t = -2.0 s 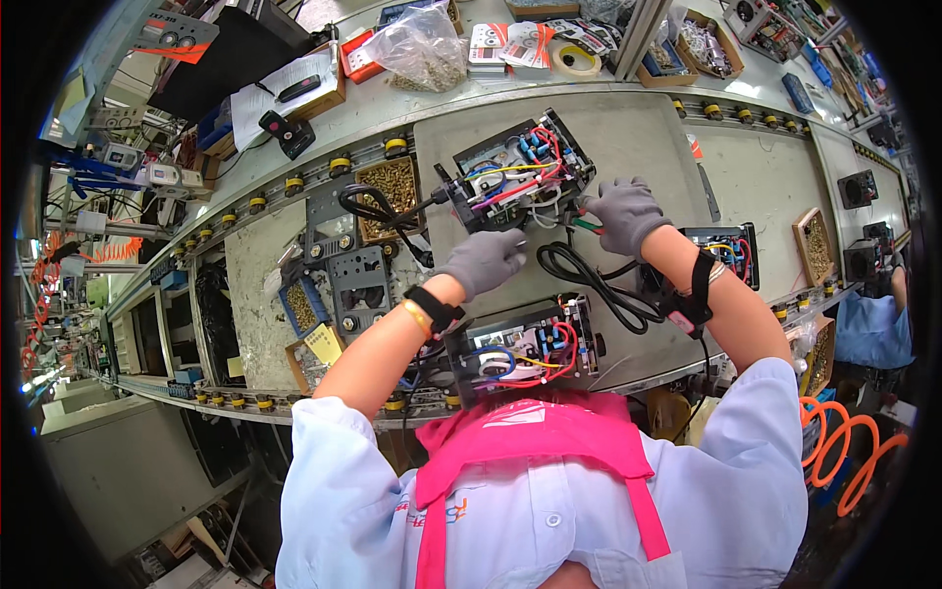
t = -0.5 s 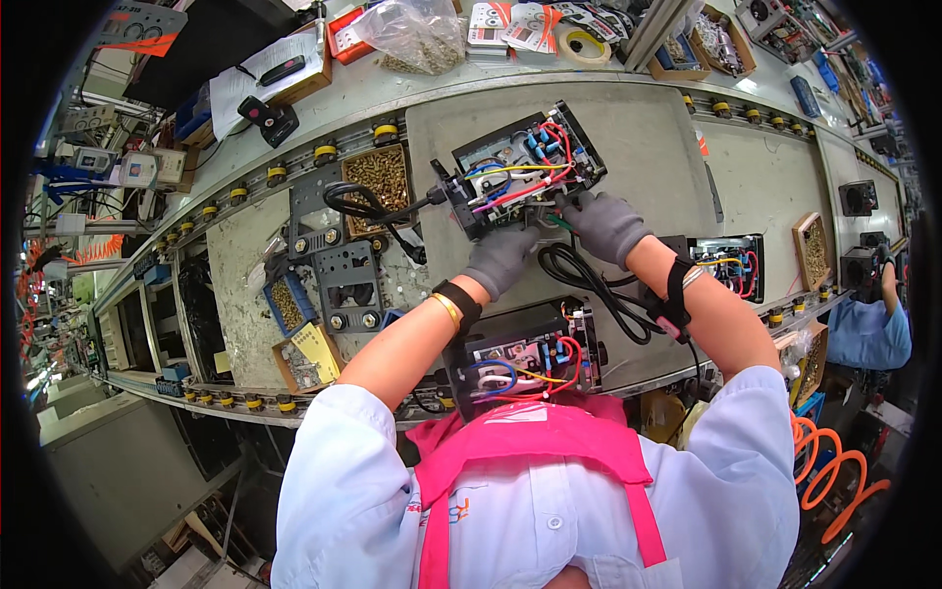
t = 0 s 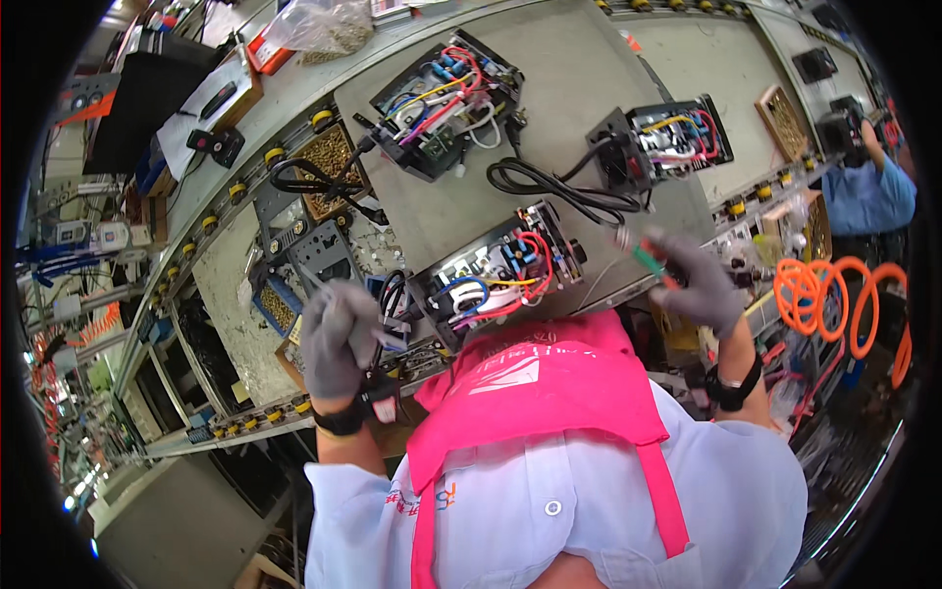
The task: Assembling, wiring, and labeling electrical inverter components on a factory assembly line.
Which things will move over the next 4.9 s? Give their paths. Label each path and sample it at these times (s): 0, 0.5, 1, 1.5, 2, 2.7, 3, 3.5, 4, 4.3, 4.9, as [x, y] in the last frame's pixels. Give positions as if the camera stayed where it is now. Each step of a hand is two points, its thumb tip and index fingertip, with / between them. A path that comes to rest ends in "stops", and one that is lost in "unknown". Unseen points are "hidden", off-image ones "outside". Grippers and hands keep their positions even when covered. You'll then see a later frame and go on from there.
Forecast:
green and red handled cutters: [645, 258] [602, 321] [543, 402] [410, 447] [394, 443] [510, 425] [647, 408] [706, 366] [739, 337] stops
white cable tie offcuts: [386, 339] [454, 383] [423, 361] [383, 458] hidden hidden hidden hidden hidden hidden hidden
left hand: [352, 299]/[370, 308] [454, 374]/[469, 391] [429, 376]/[450, 370] [347, 447]/[365, 445] [272, 508]/[270, 498] [268, 539]/[256, 516] outside unknown
right hand: [657, 289]/[648, 231] [601, 338]/[617, 306] [565, 405]/[558, 363] [459, 430]/[416, 408] [441, 431]/[400, 405] [526, 429]/[530, 384] [622, 409]/[650, 376] [734, 325]/[738, 326] [688, 305]/[700, 298] [679, 181]/[707, 167] [685, 173]/[696, 151]

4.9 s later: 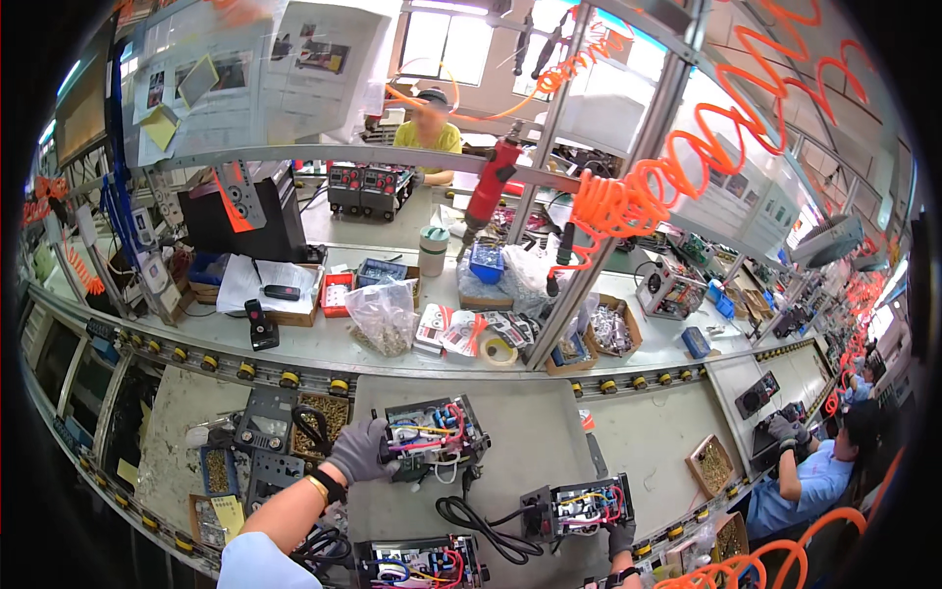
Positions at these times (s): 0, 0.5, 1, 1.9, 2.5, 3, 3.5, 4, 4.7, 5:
black inverter chassis with wiring: [433, 437] [415, 395] stops
black inverter chassis with wiring: [580, 509] [566, 468] stops
left hand: [396, 462]/[381, 421] [378, 385]/[360, 363] outside/[348, 548] [388, 511]/[366, 482] [387, 508]/[378, 477] [354, 505]/[338, 480] outside/[496, 587] outside outside outside
right hand: [602, 522]/[616, 505] [619, 480]/[619, 468] [518, 569]/[528, 542] outside/[530, 576] outside unknown

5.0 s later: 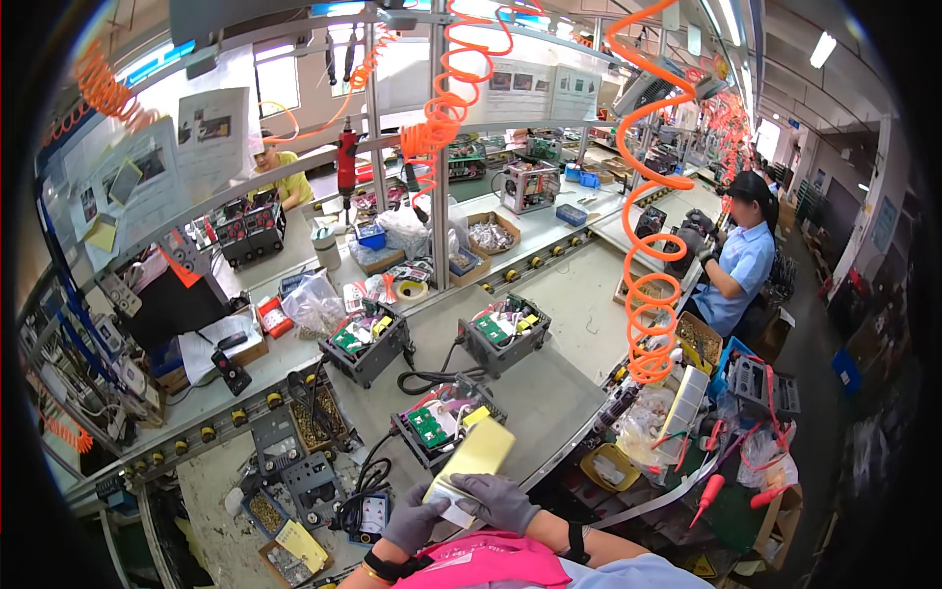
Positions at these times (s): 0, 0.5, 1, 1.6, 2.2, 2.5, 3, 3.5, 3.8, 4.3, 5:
yellow backing strip with two labels: [471, 465] [474, 507] [473, 500] [491, 505] [488, 505] [462, 517] [436, 529] [435, 529] [433, 530] [379, 542] [393, 484]
silver label sticker: hidden hidden hidden [517, 443] [499, 466] [476, 474] [467, 458] [468, 457] hidden hidden hidden
left hand: [446, 502]/[446, 487] [482, 503]/[473, 485] [500, 494]/[487, 475] [495, 470]/[490, 477] [514, 497]/[501, 486] [469, 507]/[454, 502] [437, 524]/[421, 518] [436, 523]/[419, 517] [424, 528]/[414, 523] [401, 562]/[373, 539] [426, 521]/[410, 509]
right hand: [461, 503]/[453, 477] [487, 490]/[476, 473] [500, 482]/[487, 473] [509, 440]/[506, 432] [505, 477]/[493, 479] [483, 469]/[474, 470] [472, 457]/[467, 459] [470, 454]/[471, 458] [468, 457]/[480, 460] [480, 459]/[477, 458] [431, 517]/[427, 506]

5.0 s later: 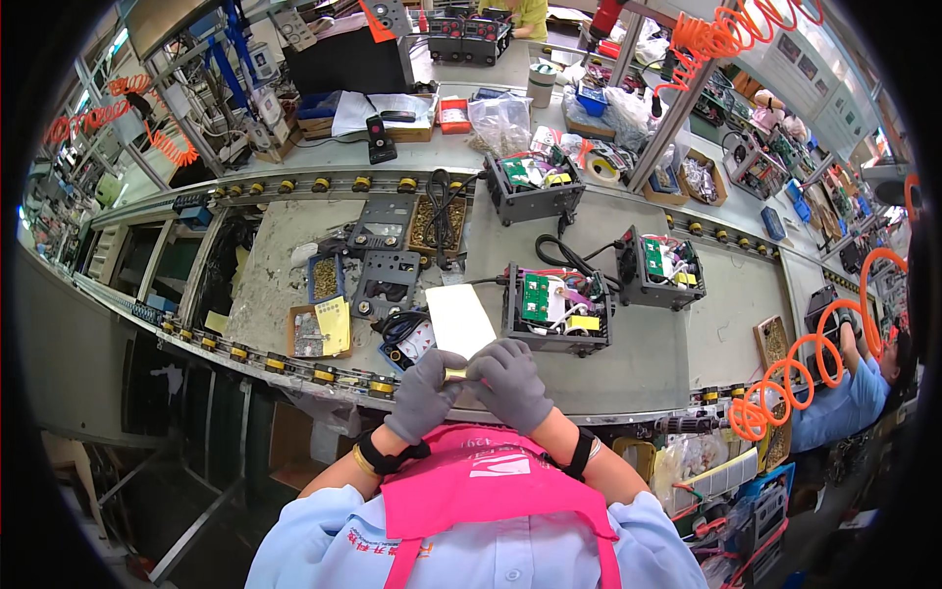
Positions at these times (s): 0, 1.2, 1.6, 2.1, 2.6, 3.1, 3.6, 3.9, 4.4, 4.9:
black inverter chassis with wiring: [662, 269] [662, 269] [662, 269] [662, 269] [663, 268] [655, 294] [649, 334] [658, 332] [656, 345] [654, 357]
yellow backing strip with two labels: [461, 327] [219, 297] [219, 297] [219, 297] hidden hidden hidden hidden hidden hidden
silver label sticker: hidden [412, 396] [451, 377] [565, 358] [651, 380] [631, 397] [610, 367] [616, 364] [617, 362] hidden
left hand: [462, 384]/[457, 363] [290, 327]/[278, 319] [426, 370]/[434, 339] [562, 382]/[564, 377] [643, 307]/[651, 294] [635, 313]/[630, 304] [611, 353]/[625, 345] [620, 363]/[628, 347] [614, 360]/[620, 344] [631, 353]/[641, 335]
right hand: [469, 384]/[476, 372] [408, 395]/[400, 386] [467, 367]/[465, 362] [577, 361]/[581, 346] [651, 392]/[650, 387] [636, 405]/[633, 401] [617, 374]/[615, 371] [622, 371]/[618, 370] [621, 371]/[619, 368] [615, 365]/[626, 359]

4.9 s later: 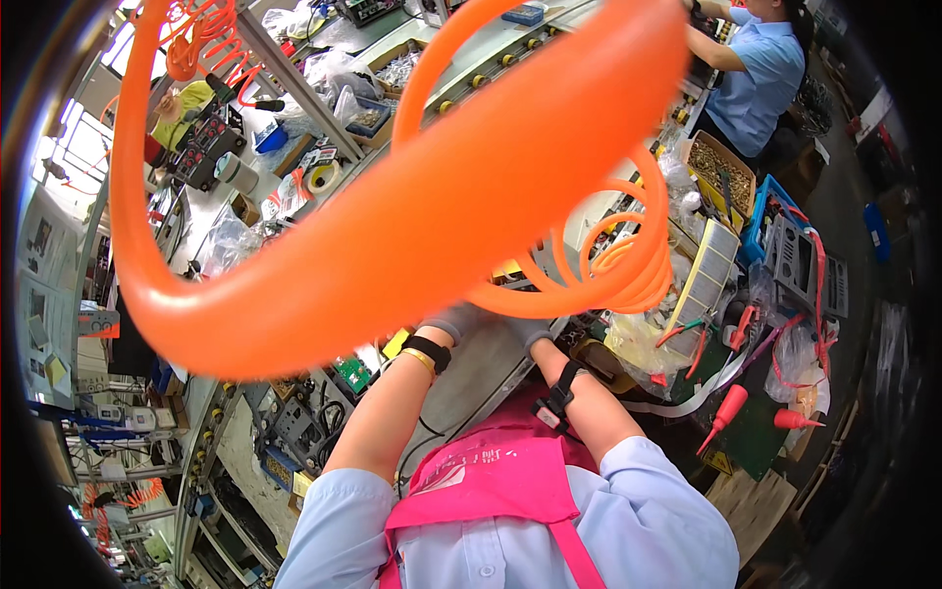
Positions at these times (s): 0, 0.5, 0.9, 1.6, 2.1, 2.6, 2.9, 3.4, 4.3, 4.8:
black inverter chassis with wiring: [508, 274] [484, 265] [481, 258] stops
black inverter chassis with wiring: [361, 368] [361, 368] [361, 368] [384, 347] [388, 360] [402, 398] stops
long yellow strip of silver labels: [704, 281] [704, 281] [704, 281] [700, 271] [704, 261] [749, 268] [397, 370] [299, 423] [301, 454] [317, 439]
silver label sticker: hidden hidden hidden hidden hidden hidden hidden hidden [312, 313] [291, 346]
left hand: [483, 296]/[476, 272] [450, 308]/[463, 289] [391, 349]/[388, 331] [384, 386]/[373, 382] [391, 405]/[379, 400] [403, 440]/[398, 419] [399, 403]/[386, 363] [322, 437]/[304, 405] [261, 412]/[265, 395] [288, 390]/[304, 364]
right hand: [498, 303]/[503, 285] [489, 315]/[488, 305] [577, 354]/[572, 346] [705, 282]/[729, 272] [713, 267]/[721, 260] [744, 295]/[743, 296] [447, 421]/[445, 401] [313, 433]/[278, 407] [308, 294]/[312, 289] [297, 347]/[295, 317]

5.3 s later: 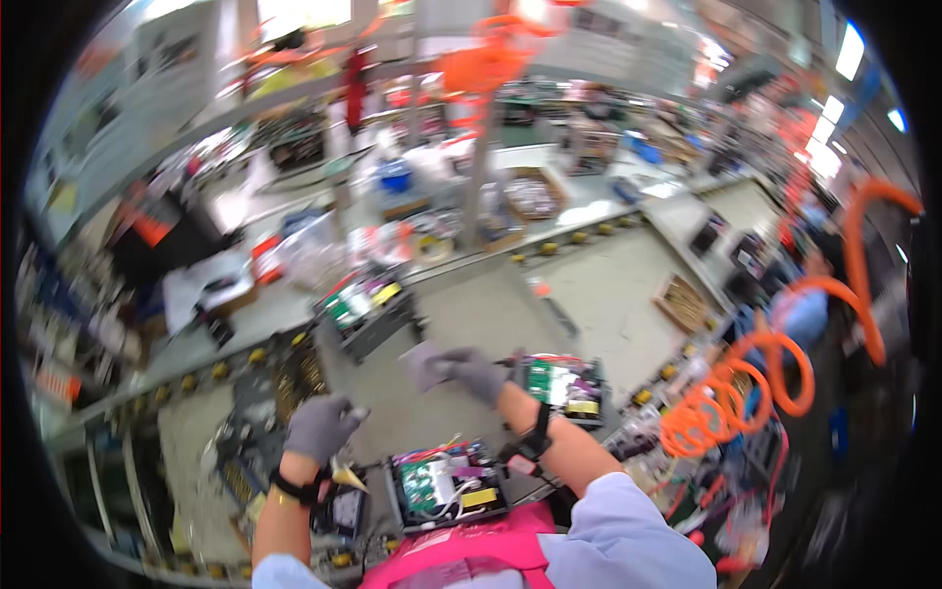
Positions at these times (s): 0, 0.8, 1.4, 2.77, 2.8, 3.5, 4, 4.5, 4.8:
black inverter chassis with wiring: [368, 311] [359, 311] [355, 319] [354, 318] [353, 318] [392, 363] [405, 376] stops
long yellow strip of silver labels: [344, 474] [303, 372] [309, 376] [306, 375] [305, 375] [326, 416] [519, 473] [681, 503] [701, 499]
silver label sticker: [424, 364] [397, 358] [376, 359] hidden hidden hidden hidden hidden hidden
left hand: [362, 414]/[348, 411] [349, 346]/[353, 340] [365, 364]/[351, 346] [343, 357]/[348, 349] [343, 357]/[348, 349] [373, 407]/[382, 398] [504, 471]/[510, 453] [560, 477]/[572, 452] [550, 486]/[556, 464]
right hand: [434, 369]/[426, 367] [401, 356]/[398, 356] [383, 358]/[381, 357] [388, 360]/[392, 358] [384, 360]/[385, 358] [452, 438]/[448, 429] [521, 494]/[511, 477] [702, 502]/[717, 487] [719, 494]/[729, 485]

